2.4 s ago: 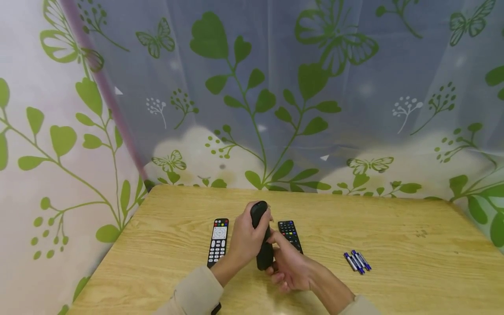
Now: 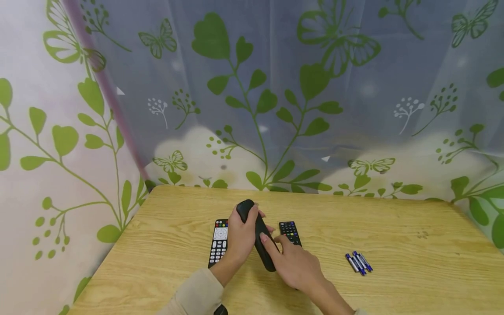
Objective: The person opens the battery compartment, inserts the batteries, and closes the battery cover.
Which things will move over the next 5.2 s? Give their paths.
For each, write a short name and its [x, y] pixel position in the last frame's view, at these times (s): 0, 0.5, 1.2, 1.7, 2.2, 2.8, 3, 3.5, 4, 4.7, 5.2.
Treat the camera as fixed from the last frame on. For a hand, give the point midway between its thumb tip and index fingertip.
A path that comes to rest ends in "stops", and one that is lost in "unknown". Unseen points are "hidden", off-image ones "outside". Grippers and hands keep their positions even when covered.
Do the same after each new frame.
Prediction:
black battery cover: [267, 255] [271, 249] [272, 250] [332, 227] [401, 234] [416, 251] [415, 253] [413, 253] [412, 257] [416, 258] [416, 258]
right hand: [268, 234] [267, 239] [269, 243] [324, 222] [389, 227] [404, 244] [402, 248] [400, 251] [401, 243] [360, 252] [357, 258]

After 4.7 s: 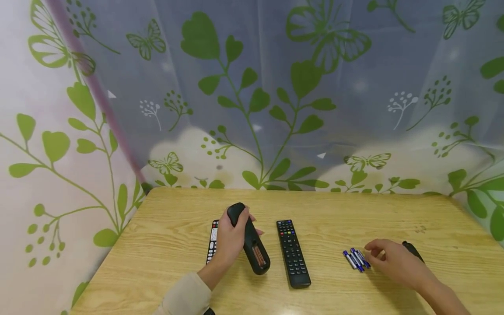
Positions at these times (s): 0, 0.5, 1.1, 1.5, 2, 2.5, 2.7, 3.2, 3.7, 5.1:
blue and silver battery: [364, 260] [360, 257] [364, 255] [365, 252] [347, 249] [312, 253] [296, 256] [275, 261] [261, 260] [256, 263]
right hand: [358, 248] [355, 255] [357, 258] [360, 251] [342, 249] [309, 251] [296, 253] [274, 259] [261, 257] [256, 259]

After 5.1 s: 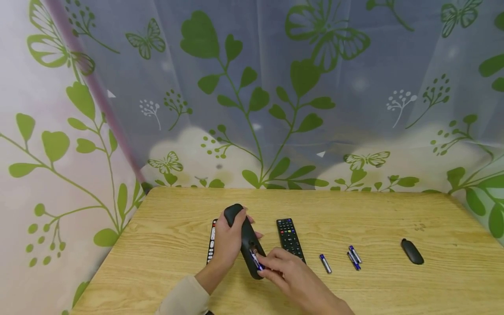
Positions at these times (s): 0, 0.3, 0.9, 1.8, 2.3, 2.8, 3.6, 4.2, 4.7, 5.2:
blue and silver battery: [325, 263] [325, 263] [325, 263] [325, 263] [325, 263] [325, 263] [325, 265] [327, 261] [328, 257] [315, 249]
right hand: [257, 258] [256, 258] [255, 256] [254, 253] [255, 255] [259, 254] [319, 249] [321, 256] [320, 248] [308, 239]

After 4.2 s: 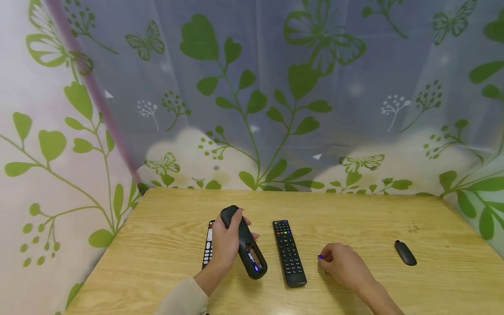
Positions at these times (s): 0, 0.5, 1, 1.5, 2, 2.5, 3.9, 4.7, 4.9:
blue and silver battery: [323, 262] [323, 258] [310, 249] [275, 249] [260, 256] [261, 263] stops
right hand: [317, 257] [316, 249] [304, 240] [272, 239] [257, 248] [256, 248] [254, 251] stops

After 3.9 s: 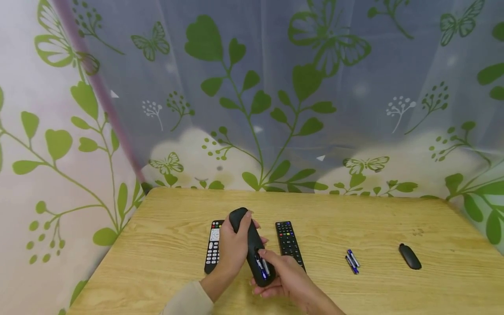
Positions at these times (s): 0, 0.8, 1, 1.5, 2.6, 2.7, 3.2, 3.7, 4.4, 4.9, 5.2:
blue and silver battery: [261, 270] [262, 269] [262, 269] [259, 267] [258, 261] stops
right hand: [257, 252] [257, 256] [257, 256] [255, 256] [256, 257] [256, 258] [287, 252] [363, 229] [394, 247] unknown

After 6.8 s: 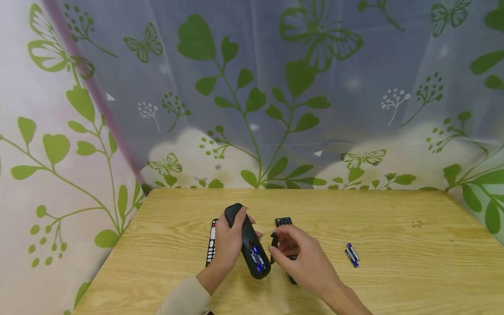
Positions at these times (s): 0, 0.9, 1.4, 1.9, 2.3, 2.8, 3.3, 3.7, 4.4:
black battery cover: [274, 246] [261, 253] [261, 251] [260, 252] [260, 253] [257, 252] [257, 254] [257, 255] [259, 258]
right hand: [270, 236] [257, 244] [259, 244] [257, 246] [257, 246] [255, 248] [255, 248] [257, 252] [258, 252]

